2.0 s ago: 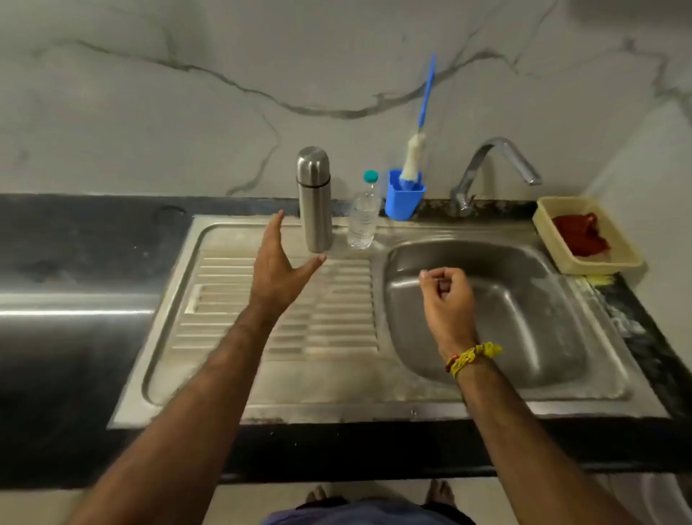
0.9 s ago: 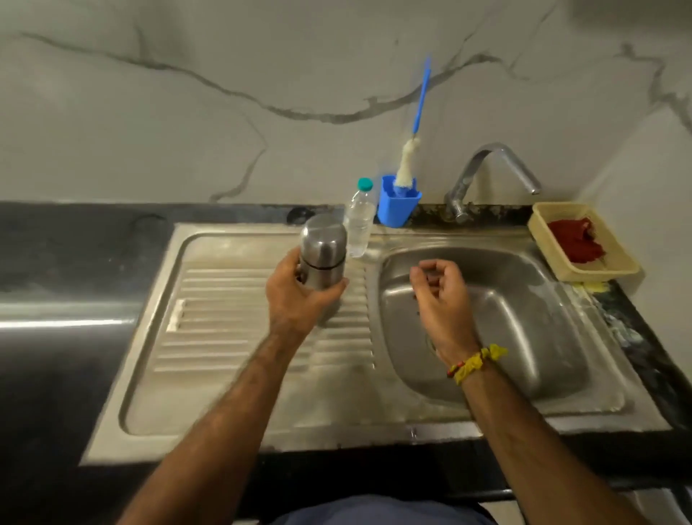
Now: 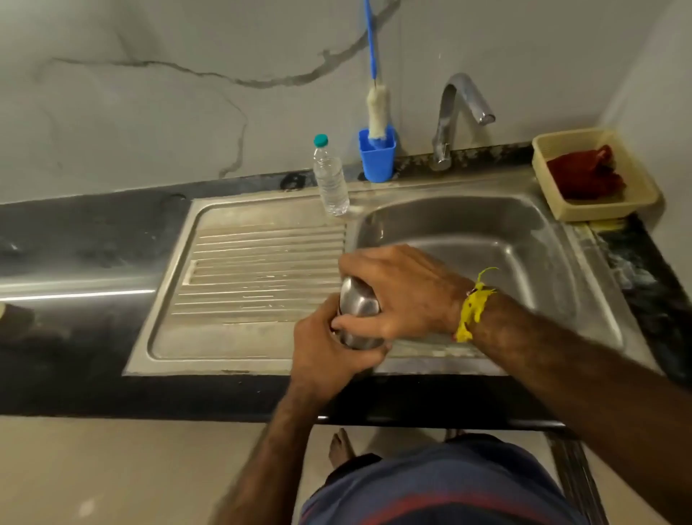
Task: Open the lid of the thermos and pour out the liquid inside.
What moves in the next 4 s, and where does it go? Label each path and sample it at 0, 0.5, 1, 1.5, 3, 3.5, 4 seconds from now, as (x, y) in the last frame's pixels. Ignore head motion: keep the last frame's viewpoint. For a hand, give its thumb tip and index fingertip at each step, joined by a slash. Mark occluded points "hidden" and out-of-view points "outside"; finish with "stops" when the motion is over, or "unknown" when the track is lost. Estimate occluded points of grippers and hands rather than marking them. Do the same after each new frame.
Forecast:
stainless steel thermos body: (358, 342) (305, 317) (291, 300) (280, 301) (306, 296) (317, 308) (315, 307)
steel cup-shaped thermos lid: (359, 301) (290, 279) (282, 256) (332, 226) (300, 252) stops
black thermos stopper: hidden hidden hidden (295, 271) (311, 249) (331, 272) (325, 271)
left hand: (387, 347)/(362, 306) (334, 326)/(312, 282) (319, 315)/(302, 274) (312, 310)/(282, 275) (338, 303)/(306, 272) (346, 320)/(326, 275) (343, 320)/(320, 278)
right hand: (331, 324)/(355, 286) (275, 293)/(297, 260) (275, 285)/(283, 244) (313, 245)/(335, 221) (262, 242)/(308, 229) (299, 282)/(301, 259) (288, 268)/(305, 253)

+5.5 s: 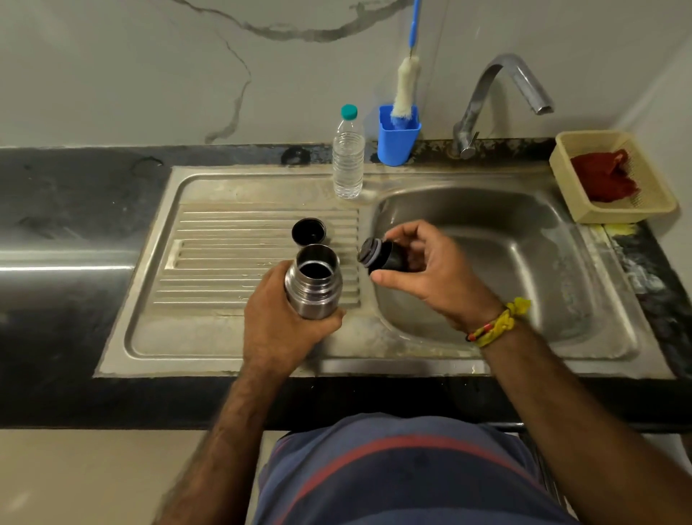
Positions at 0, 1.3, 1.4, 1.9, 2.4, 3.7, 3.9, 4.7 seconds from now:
stainless steel thermos body: (314, 304) (341, 292) (360, 293) (369, 308) (373, 311) stops
black thermos stopper: (383, 255) (303, 275) stops
left hand: (346, 314)/(311, 270) (364, 315)/(344, 260) (378, 316)/(363, 259) (398, 328)/(391, 277) (404, 331)/(403, 286) stops
right hand: (372, 280)/(388, 238) (451, 294)/(461, 286) (455, 298)/(465, 291) (489, 309)/(494, 303) stops

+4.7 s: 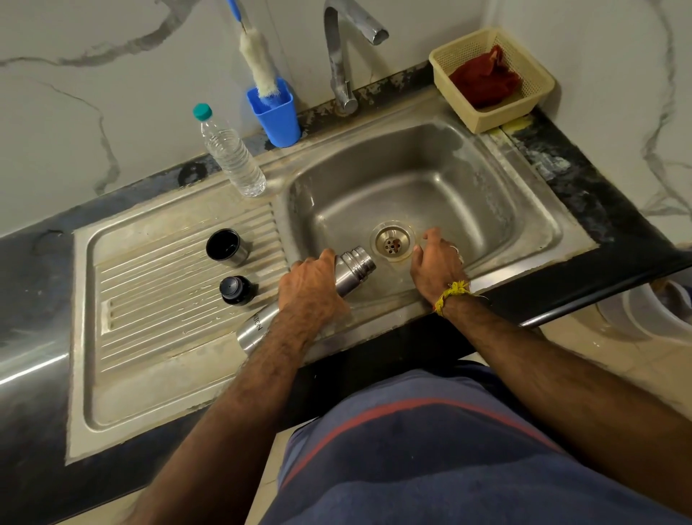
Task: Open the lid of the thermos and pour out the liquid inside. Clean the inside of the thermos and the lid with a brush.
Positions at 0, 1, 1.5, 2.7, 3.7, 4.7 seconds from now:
stainless steel thermos body: (306, 301) (291, 297) (287, 294) (295, 280) (264, 234) (137, 273)
left hand: (342, 305)/(330, 261) (326, 299)/(320, 259) (326, 300)/(318, 255) (327, 291)/(291, 241) (294, 229)/(240, 206) (162, 256)/(91, 255)
right hand: (418, 245)/(424, 237) (419, 243)/(425, 237) (419, 245)/(426, 239) (419, 248)/(424, 242) (413, 245)/(420, 238) (310, 207)/(317, 201)

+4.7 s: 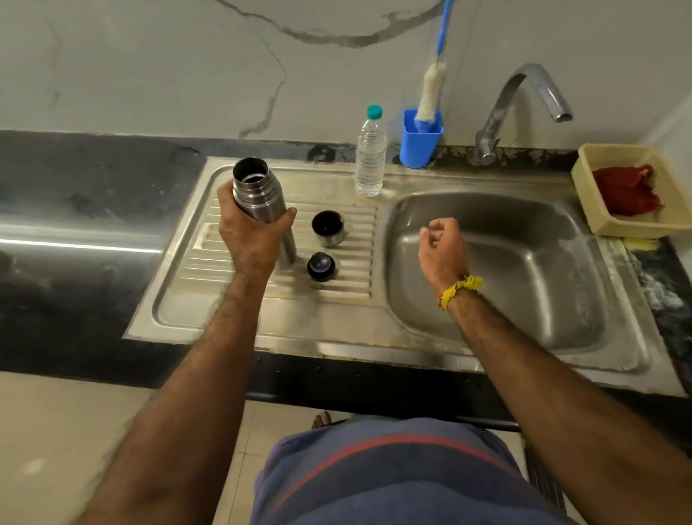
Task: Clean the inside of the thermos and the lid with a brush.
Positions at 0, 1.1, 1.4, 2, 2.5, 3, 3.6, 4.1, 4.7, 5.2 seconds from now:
stainless steel thermos body: (267, 214) (269, 219) (269, 219) (269, 219) (269, 219) (269, 219) (266, 213) (290, 194) (378, 195) (428, 197)
blue and white bottle brush: (438, 61) (438, 61) (438, 61) (453, 62) (462, 27) (557, 98) (504, 219) (550, 247) (624, 256) (658, 244)
left hand: (297, 211)/(248, 184) (396, 200)/(378, 166) (390, 244)/(383, 211) (385, 249)/(382, 214) (389, 249)/(382, 212) (375, 208)/(378, 191) (309, 213)/(245, 201) (319, 207)/(276, 177) (414, 223)/(429, 175) (461, 227)/(478, 173)
right hand: (425, 229)/(431, 227) (456, 82)/(472, 81) (455, 67)/(470, 62) (450, 47)/(453, 54) (461, 15)/(462, 25) (568, 78)/(564, 84) (524, 205)/(521, 209) (580, 243)/(572, 243) (662, 262)/(645, 262) outside/(685, 246)

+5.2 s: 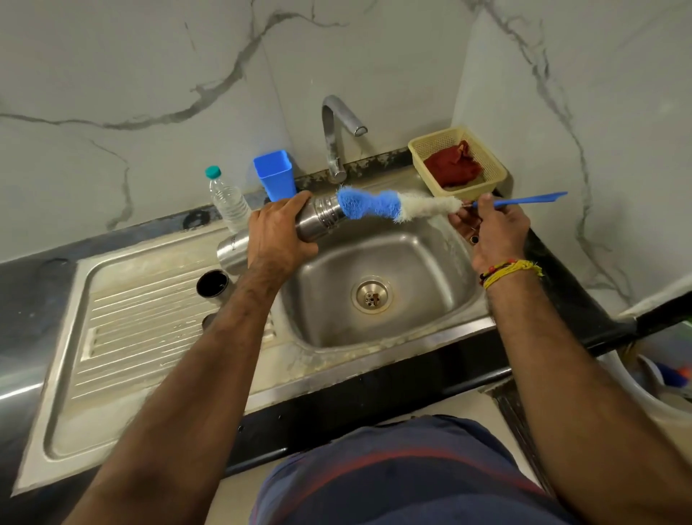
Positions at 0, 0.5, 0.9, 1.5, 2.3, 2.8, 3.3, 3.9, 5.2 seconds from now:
stainless steel thermos body: (281, 231) (308, 233) (343, 242) (343, 255) (333, 243) (332, 243) (327, 234) (334, 237) (325, 233)
blue and white bottle brush: (460, 206) (420, 181) (374, 195) (354, 194) (352, 198) (356, 193) (341, 208) (346, 216) (355, 218)
left hand: (314, 246)/(308, 198) (344, 246)/(340, 199) (366, 265)/(354, 223) (361, 273)/(345, 233) (355, 254)/(339, 214) (353, 256)/(338, 219) (342, 254)/(339, 212) (348, 254)/(343, 215) (339, 254)/(337, 217)
right hand: (483, 197)/(473, 201) (432, 165)/(428, 173) (359, 189)/(361, 198) (348, 161)/(342, 187) (350, 171)/(346, 198) (357, 174)/(350, 196) (341, 194)/(334, 203) (342, 187)/(352, 212) (377, 199)/(375, 196)

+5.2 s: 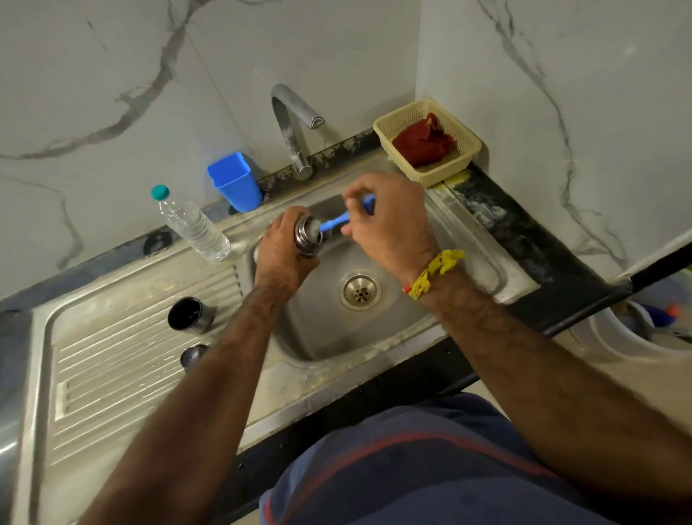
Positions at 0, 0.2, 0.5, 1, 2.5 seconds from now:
stainless steel thermos body: (298, 238) (275, 240) (282, 233) (291, 243) (297, 246)
blue and white bottle brush: (325, 226) (326, 232) (334, 234) (339, 246) (348, 264)
left hand: (316, 260)/(308, 222) (309, 253)/(305, 222) (316, 248)/(312, 216) (317, 264)/(321, 231) (323, 266)/(337, 239)
right hand: (347, 201)/(344, 198) (360, 214)/(362, 215) (379, 221)/(380, 229) (365, 252)/(369, 242) (360, 272)/(373, 270)

